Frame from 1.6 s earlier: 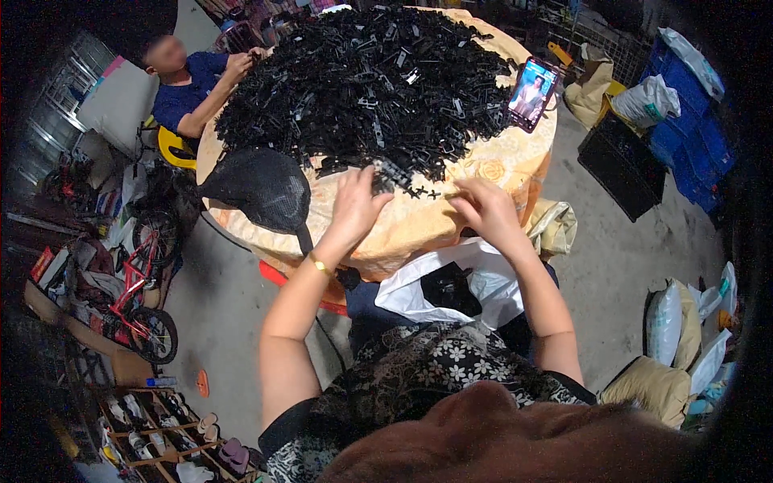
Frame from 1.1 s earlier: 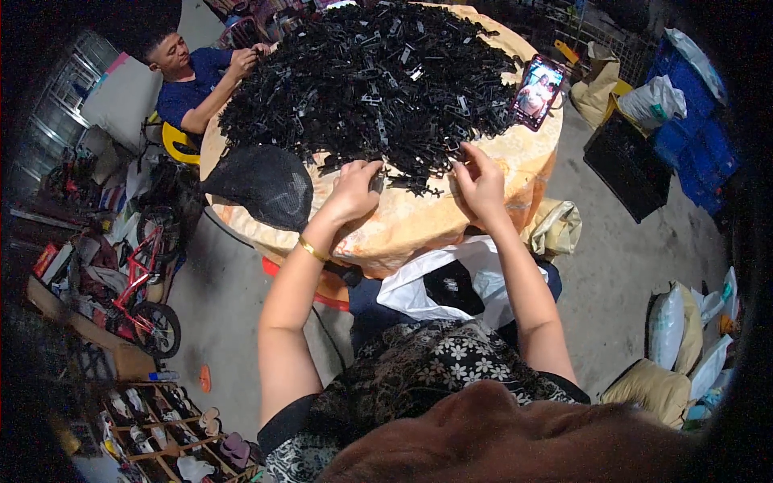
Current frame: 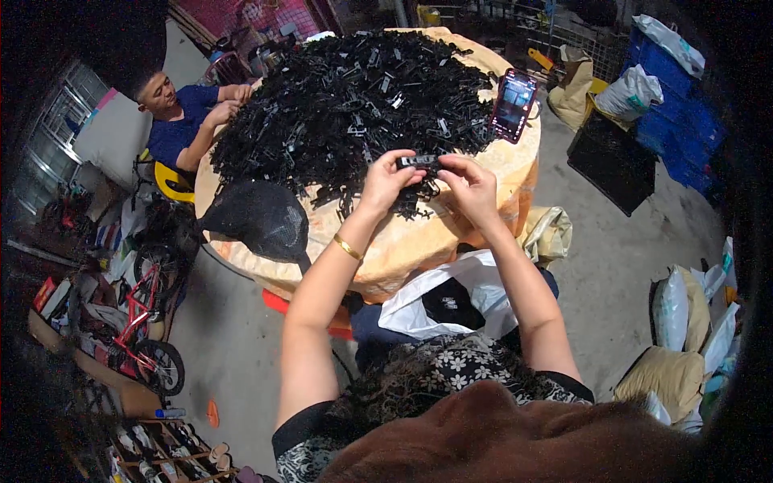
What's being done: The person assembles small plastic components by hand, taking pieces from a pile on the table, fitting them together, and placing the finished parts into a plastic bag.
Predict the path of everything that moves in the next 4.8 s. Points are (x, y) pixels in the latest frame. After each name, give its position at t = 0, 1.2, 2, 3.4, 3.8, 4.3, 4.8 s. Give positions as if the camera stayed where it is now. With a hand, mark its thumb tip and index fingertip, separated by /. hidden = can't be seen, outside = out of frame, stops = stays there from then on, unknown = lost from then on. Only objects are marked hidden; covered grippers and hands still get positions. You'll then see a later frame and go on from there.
black plastic clip body: (415, 162) (428, 175) (434, 183) (453, 207) (452, 208) (467, 267) hidden
left hand: (412, 167)/(414, 153) (428, 180)/(430, 166) (426, 183)/(434, 169) (448, 208)/(456, 183) (451, 214)/(456, 185) (380, 156)/(365, 141) (364, 160)/(362, 150)
right hand: (443, 172)/(444, 161) (421, 100)/(418, 93) (447, 184)/(447, 175) (463, 222)/(458, 199) (467, 213)/(464, 201) (473, 261)/(471, 249) (440, 194)/(444, 189)

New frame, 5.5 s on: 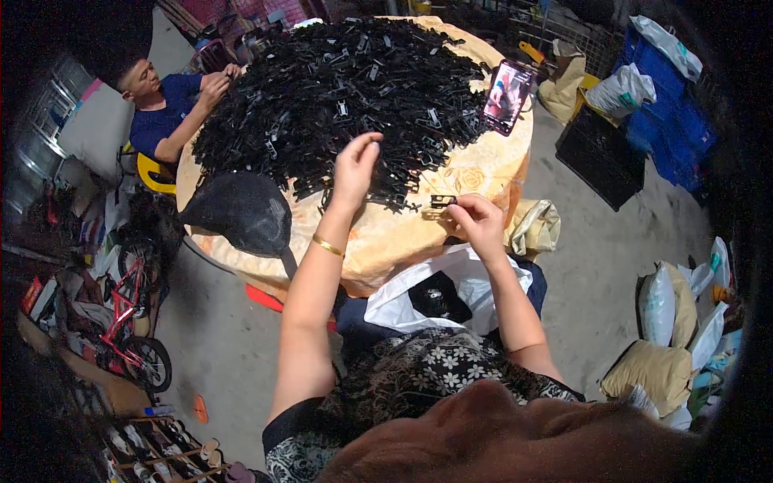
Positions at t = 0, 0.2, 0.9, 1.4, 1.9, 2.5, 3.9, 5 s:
black plastic clip body: hidden (408, 180) (436, 184) (430, 185) (428, 180) (425, 172) (433, 192) hidden
black slotted plastic piece: (443, 202) (435, 195) (440, 182) (435, 184) (432, 180) (428, 172) (433, 192) hidden
small black plastic piece: hidden hidden hidden hidden hidden (401, 81) (435, 191) hidden
left hand: (376, 145)/(380, 139) (411, 163)/(417, 162) (425, 178)/(433, 168) (427, 185)/(433, 169) (425, 179)/(427, 162) (409, 167)/(420, 158) (431, 196)/(438, 172) (390, 168)/(383, 160)
right hand: (451, 208)/(453, 206) (446, 201)/(447, 198) (450, 188)/(454, 190) (443, 191)/(452, 195) (443, 99)/(439, 87) (404, 92)/(404, 72) (445, 201)/(442, 188) (434, 171)/(438, 169)

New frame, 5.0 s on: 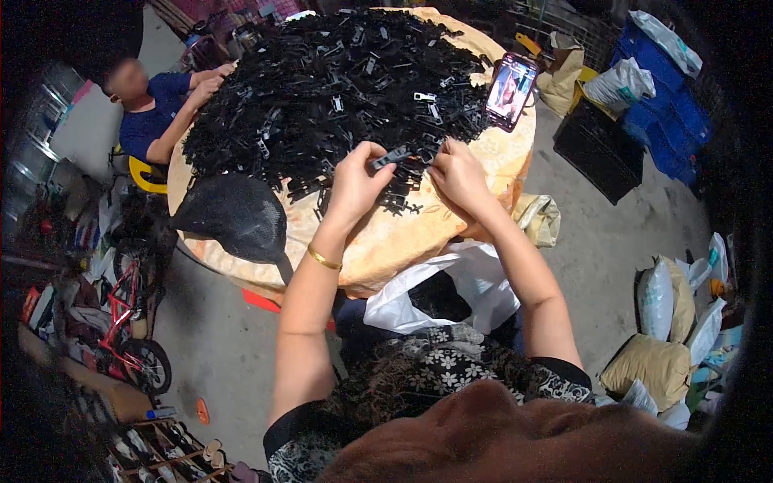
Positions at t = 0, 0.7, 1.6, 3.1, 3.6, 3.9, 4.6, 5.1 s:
black plastic clip body: (389, 158) (418, 182) (372, 142) (427, 170) (413, 168) (419, 179) (424, 183) (432, 187)
left hand: (389, 167)/(382, 158) (423, 189)/(427, 173) (351, 140)/(360, 133) (424, 182)/(426, 168) (414, 174)/(413, 164) (424, 185)/(424, 171) (419, 176)/(428, 164) (428, 189)/(433, 167)
right hand: (434, 169)/(438, 167) (439, 189)/(438, 178) (428, 195)/(423, 186) (409, 71)/(402, 69) (413, 149)/(404, 139) (433, 176)/(422, 159) (441, 195)/(431, 175) (447, 191)/(440, 180)

